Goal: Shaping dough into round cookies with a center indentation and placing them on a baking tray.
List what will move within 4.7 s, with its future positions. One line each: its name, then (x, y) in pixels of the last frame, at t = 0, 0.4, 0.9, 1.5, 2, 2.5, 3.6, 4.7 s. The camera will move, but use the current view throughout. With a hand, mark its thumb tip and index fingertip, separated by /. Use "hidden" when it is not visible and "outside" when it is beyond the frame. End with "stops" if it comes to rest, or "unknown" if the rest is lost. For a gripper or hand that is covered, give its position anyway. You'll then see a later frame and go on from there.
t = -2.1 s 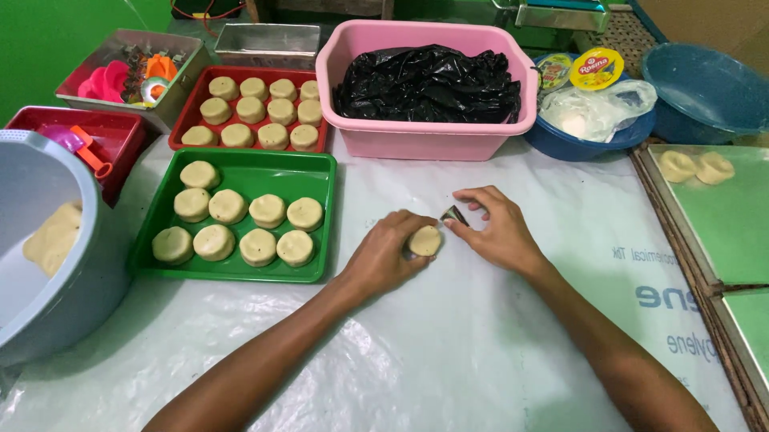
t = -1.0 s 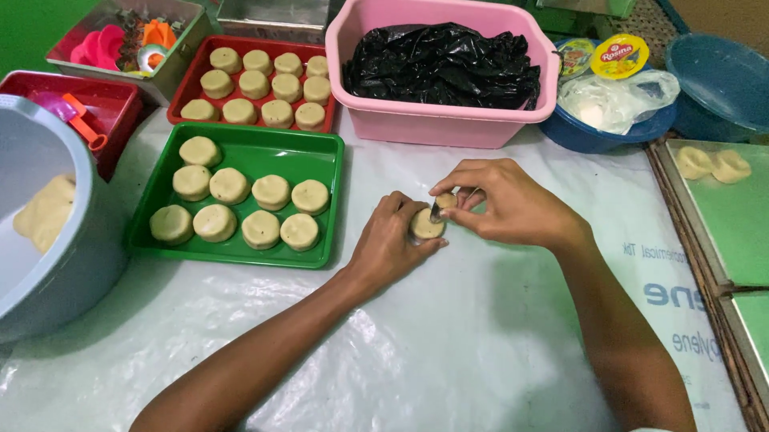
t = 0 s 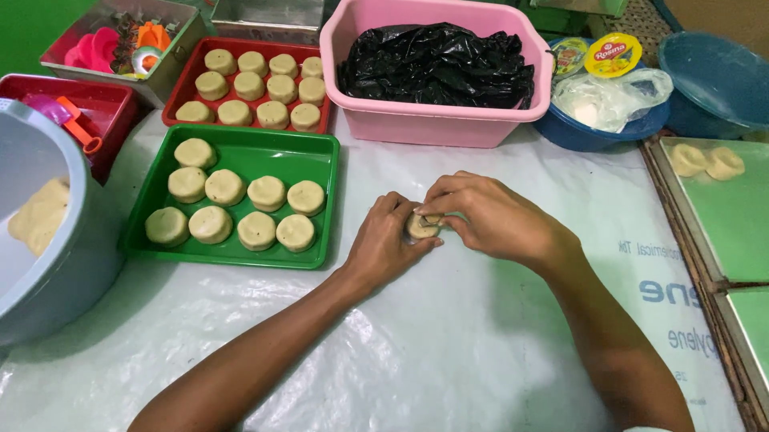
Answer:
metal piping tip: (429, 218) (426, 218) (425, 218) (422, 218) (426, 224) (431, 219) (427, 221) (470, 191)
left hand: (432, 246)/(422, 214) (432, 247)/(421, 217) (435, 244)/(420, 221) (432, 243)/(418, 216) (434, 246)/(417, 221) (433, 247)/(421, 211) (435, 246)/(421, 215) (441, 245)/(441, 211)
right hand: (446, 223)/(429, 220) (441, 225)/(434, 223) (427, 220)/(441, 227) (432, 234)/(427, 219) (439, 230)/(440, 231) (429, 225)/(442, 217) (426, 227)/(431, 223) (475, 193)/(473, 176)

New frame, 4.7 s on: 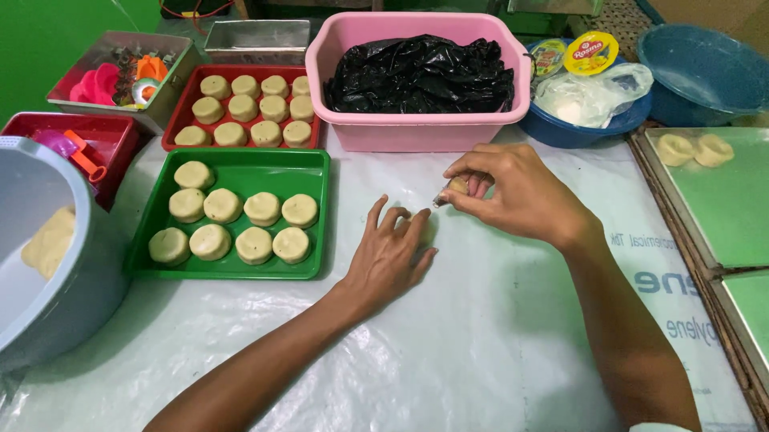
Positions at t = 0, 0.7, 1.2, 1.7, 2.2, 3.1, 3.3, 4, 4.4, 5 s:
metal piping tip: (449, 193) (448, 196) (447, 197) (452, 195) (456, 201) (456, 205) (458, 202) (464, 217) (464, 237) (472, 247)
left hand: (431, 248)/(428, 215) (429, 250)/(429, 215) (434, 257)/(426, 219) (429, 253)/(427, 208) (429, 252)/(429, 209) (426, 247)/(429, 211) (434, 250)/(435, 213) (450, 269)/(426, 212) (414, 225)/(405, 218) (418, 232)/(411, 207)
right hand: (454, 195)/(451, 179) (455, 201)/(451, 183) (454, 199)/(450, 184) (457, 200)/(457, 185) (455, 207)/(459, 195) (454, 210)/(461, 198) (456, 205)/(464, 196) (470, 212)/(471, 207) (462, 228)/(464, 225) (437, 238)/(429, 220)

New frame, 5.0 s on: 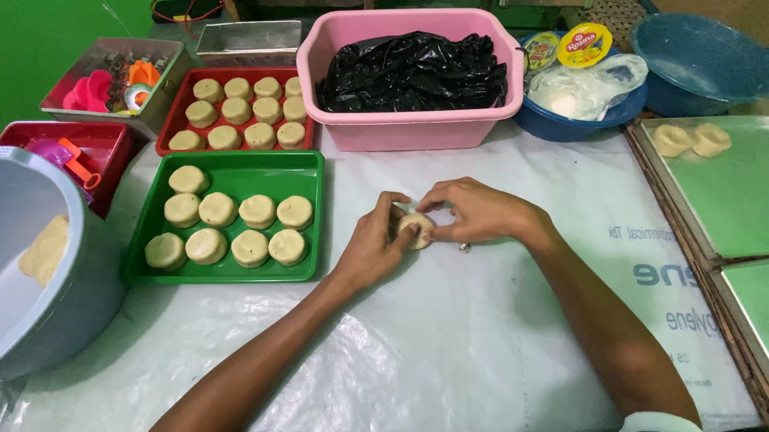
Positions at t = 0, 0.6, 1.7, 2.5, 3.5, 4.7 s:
round dough piece: (416, 230) (445, 185) outside (734, 145) stops
left hand: (413, 229)/(406, 204) (423, 182)/(408, 153) (705, 265)/(738, 230) (692, 264)/(713, 235) (688, 279)/(722, 247) (384, 312)/(389, 288)
right hand: (433, 235)/(425, 217) (448, 178)/(447, 171) outside (736, 140)/(741, 147) outside (413, 205)/(406, 194)

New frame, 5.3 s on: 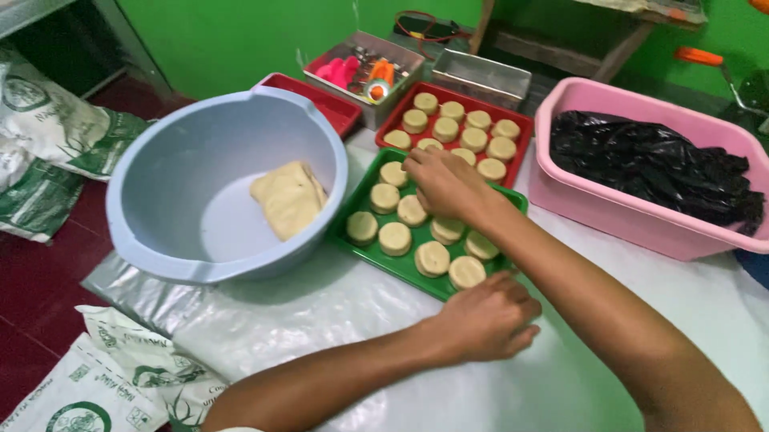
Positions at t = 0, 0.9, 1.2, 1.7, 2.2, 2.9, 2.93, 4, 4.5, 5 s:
round dough piece: (394, 174) (397, 164) (397, 165) (410, 172) (571, 244) (617, 321) (616, 320) (604, 316) (605, 324) (593, 324)
left hand: (530, 330)/(523, 316) (523, 335)/(528, 309) (525, 332)/(527, 306) (523, 329)/(522, 315) (542, 288)/(548, 265) (652, 322)/(644, 326) (652, 322)/(644, 325) (658, 352)/(641, 330) (656, 368)/(643, 348) (630, 361)/(630, 346)
right hand: (422, 181)/(416, 173) (394, 175)/(400, 170) (394, 179)/(398, 174) (412, 176)/(414, 161) (602, 247)/(594, 215) (612, 334)/(626, 295) (612, 331)/(626, 295) (620, 327)/(631, 302) (626, 328)/(625, 304) (605, 329)/(614, 313)

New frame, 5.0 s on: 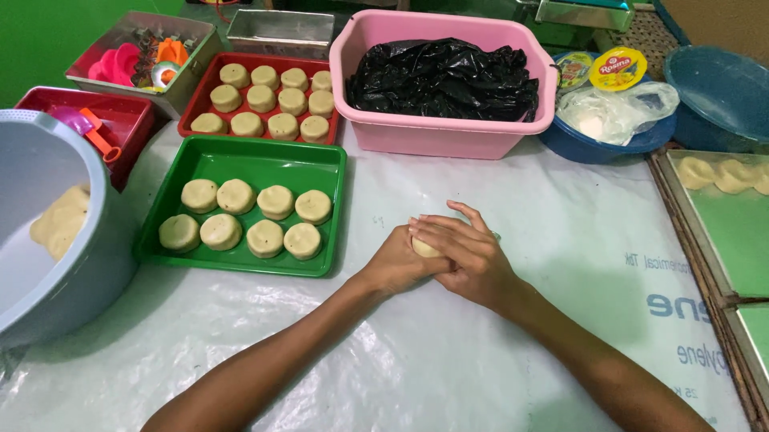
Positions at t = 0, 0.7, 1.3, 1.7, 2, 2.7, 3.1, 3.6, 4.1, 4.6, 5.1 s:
metal piping tip: (476, 248) (476, 248) (476, 248) (476, 248) (476, 248) (476, 248) (476, 248) (476, 248) (476, 248) (492, 252) (485, 248)
round dough piece: (427, 245) (424, 237) (424, 244) (432, 232) (436, 233) (449, 250) (452, 251) (450, 251) (431, 233) (435, 239) (433, 242)
left hand: (452, 267)/(451, 253) (462, 262)/(452, 240) (445, 230)/(439, 211) (445, 233)/(424, 190) (449, 256)/(431, 194) (454, 252)/(430, 194) (463, 264)/(438, 198) (456, 245)/(434, 197) (443, 259)/(436, 217) (448, 259)/(436, 224) (420, 257)/(445, 223)
right hand: (418, 249)/(413, 233) (436, 241)/(420, 212) (420, 261)/(420, 221) (429, 257)/(431, 208) (433, 251)/(437, 216) (421, 263)/(430, 226) (425, 257)/(432, 239) (427, 264)/(433, 242) (488, 223)/(489, 213) (483, 252)/(491, 243) (489, 247)/(484, 227)

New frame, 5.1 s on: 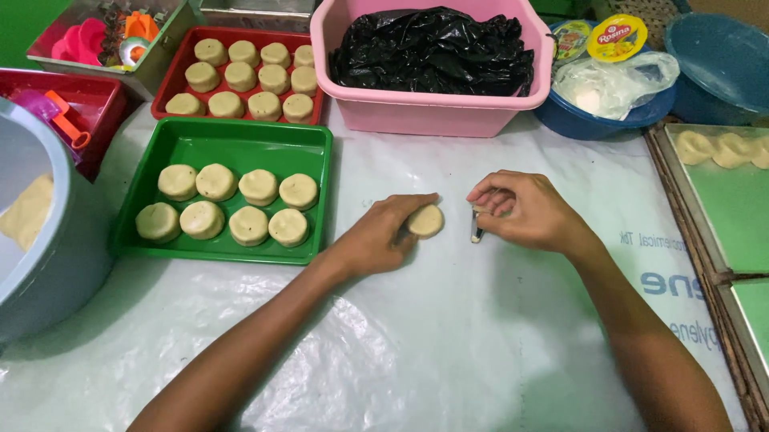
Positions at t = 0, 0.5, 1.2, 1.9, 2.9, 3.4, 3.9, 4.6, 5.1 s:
metal piping tip: (477, 226) (480, 250) (436, 201) (430, 211) (426, 212) stops
left hand: (411, 236)/(436, 200) (411, 237)/(430, 204) (424, 251)/(421, 201) (428, 244)/(422, 204) stops
right hand: (482, 224)/(477, 204) (485, 248)/(475, 236) (448, 209)/(433, 186) (444, 219)/(426, 203) (442, 214)/(429, 211) (434, 222)/(435, 216) (431, 219)/(435, 210) (434, 217)/(435, 208) (437, 226)/(436, 223)

